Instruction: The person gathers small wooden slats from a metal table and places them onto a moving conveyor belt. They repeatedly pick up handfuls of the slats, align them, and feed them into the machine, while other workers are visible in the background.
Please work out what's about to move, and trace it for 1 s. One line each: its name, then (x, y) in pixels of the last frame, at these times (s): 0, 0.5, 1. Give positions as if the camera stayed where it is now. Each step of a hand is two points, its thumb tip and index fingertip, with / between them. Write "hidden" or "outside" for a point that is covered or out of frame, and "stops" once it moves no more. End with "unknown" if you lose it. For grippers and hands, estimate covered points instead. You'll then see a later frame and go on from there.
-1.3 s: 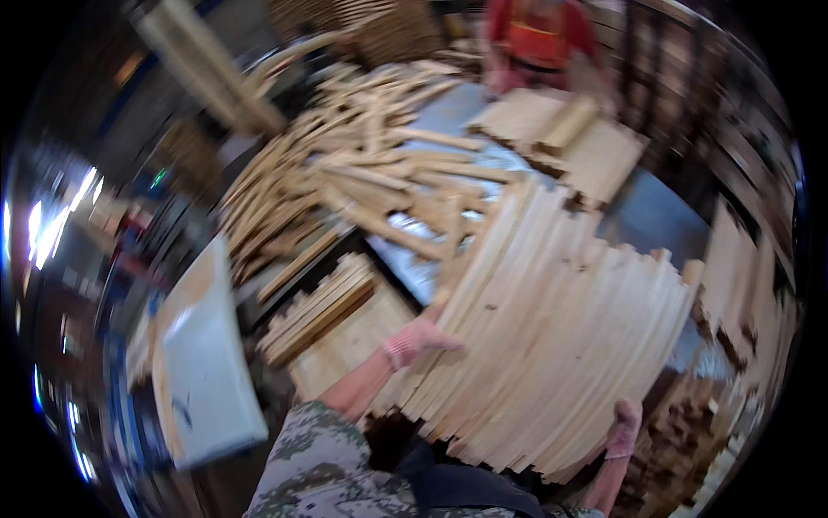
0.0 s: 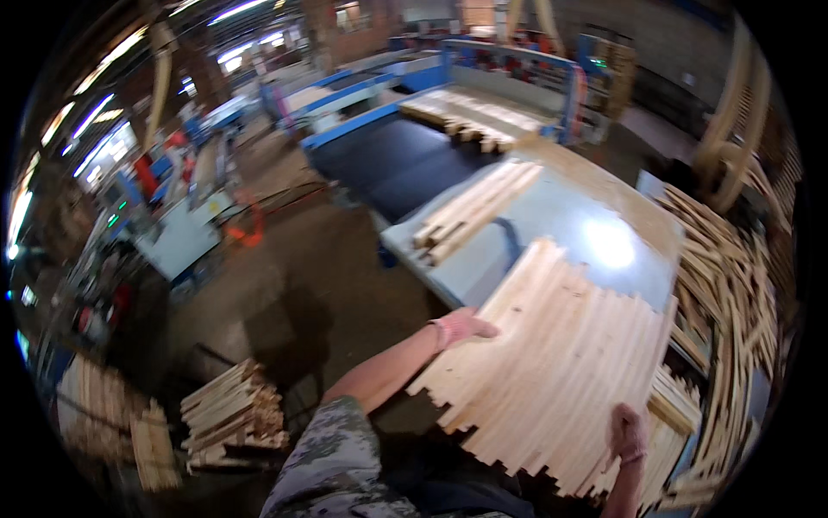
wide bunch of wooden slats: (556, 369) (572, 319) (567, 297)
left hand: (498, 332)/(497, 325) (536, 276)/(516, 261) (496, 218)/(479, 189)
right hand: (624, 410)/(624, 402) (642, 357)/(635, 358) (640, 331)/(649, 326)

